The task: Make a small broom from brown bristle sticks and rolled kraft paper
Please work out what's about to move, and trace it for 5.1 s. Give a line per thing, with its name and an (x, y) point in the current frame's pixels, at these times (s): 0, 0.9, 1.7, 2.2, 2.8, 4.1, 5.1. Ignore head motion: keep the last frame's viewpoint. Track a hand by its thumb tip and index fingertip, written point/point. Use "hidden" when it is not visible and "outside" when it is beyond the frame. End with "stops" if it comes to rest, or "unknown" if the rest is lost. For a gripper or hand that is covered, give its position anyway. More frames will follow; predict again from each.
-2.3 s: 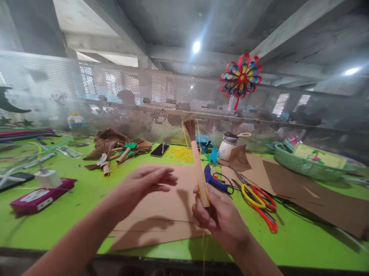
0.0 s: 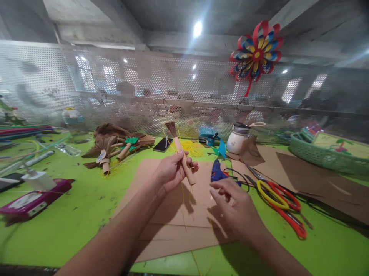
small broom with kraft paper handle and yellow string: (181, 153) (183, 156) (182, 157) (185, 160) (195, 162) (191, 170) (184, 157)
left hand: (184, 152)/(187, 153) (189, 155)/(190, 156) (188, 156)/(188, 158) (191, 158)/(191, 160) (204, 165)/(199, 171) (197, 162)/(203, 163) (191, 159)/(194, 159)
right hand: (212, 190)/(208, 192) (185, 200)/(189, 210) (188, 217)/(196, 225) (196, 208)/(201, 221) (201, 145)/(204, 151) (207, 148)/(210, 149) (196, 167)/(198, 175)

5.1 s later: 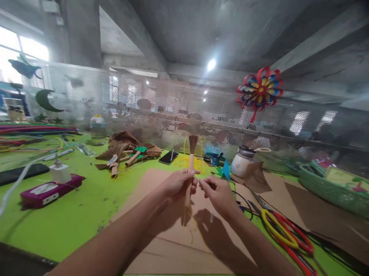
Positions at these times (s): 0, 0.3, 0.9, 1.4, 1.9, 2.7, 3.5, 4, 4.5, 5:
small broom with kraft paper handle and yellow string: (190, 170) (188, 169) (183, 163) (184, 161) (187, 161) (197, 166) (201, 170) (206, 172) (205, 174) (201, 178)
left hand: (196, 173)/(199, 174) (195, 171)/(195, 173) (189, 163)/(191, 164) (194, 163)/(188, 170) (195, 164)/(189, 170) (204, 177)/(199, 179) (205, 184)/(199, 187) (212, 187)/(206, 191) (211, 190)/(206, 194) (208, 187)/(206, 191)
right hand: (200, 181)/(201, 190) (199, 183)/(199, 190) (180, 202)/(187, 215) (185, 225)/(193, 232) (199, 219)/(204, 238) (214, 165)/(210, 175) (232, 160)/(216, 168) (204, 174)/(196, 175) (202, 178)/(194, 179) (202, 177)/(197, 184)

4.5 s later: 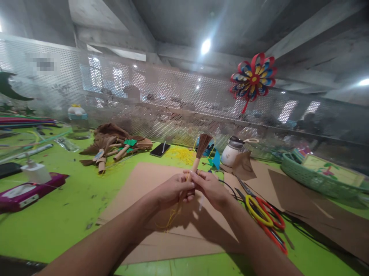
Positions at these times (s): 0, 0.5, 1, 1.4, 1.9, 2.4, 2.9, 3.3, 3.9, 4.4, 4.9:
small broom with kraft paper handle and yellow string: (194, 169) (189, 173) (184, 169) (172, 151) (174, 151) (174, 151) (179, 154) (189, 166) (176, 157) stops
left hand: (199, 185)/(194, 188) (196, 182)/(194, 185) (193, 172)/(189, 183) (183, 157)/(178, 163) (183, 158)/(179, 165) (184, 159)/(177, 164) (188, 164)/(179, 171) (196, 173)/(190, 183) (186, 161)/(180, 168) (185, 161)/(180, 172) (183, 155)/(189, 161)
right hand: (190, 173)/(182, 174) (190, 174)/(186, 179) (192, 173)/(187, 178) (183, 179)/(174, 180) (173, 196)/(173, 195) (170, 200)/(171, 201) (190, 180)/(190, 185) (196, 169)/(193, 172) (174, 196)/(171, 197) (175, 187)/(170, 199) (178, 181)/(176, 194)

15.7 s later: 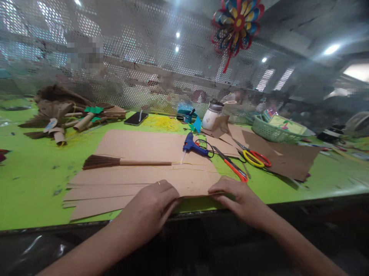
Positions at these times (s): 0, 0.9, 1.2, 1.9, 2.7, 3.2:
small kraft paper sheet: (193, 182) (199, 182) (198, 182) (196, 163) (198, 168) (197, 176)
left hand: (178, 198)/(181, 204) (187, 190)/(181, 178) (183, 187)/(183, 184) (184, 170)/(189, 163) (192, 172)/(186, 175) (193, 179)/(186, 183)
right hand: (216, 196)/(209, 195) (214, 189)/(215, 196) (213, 188)/(216, 195) (206, 164)/(206, 147) (209, 167)/(207, 150) (208, 172)/(205, 153)

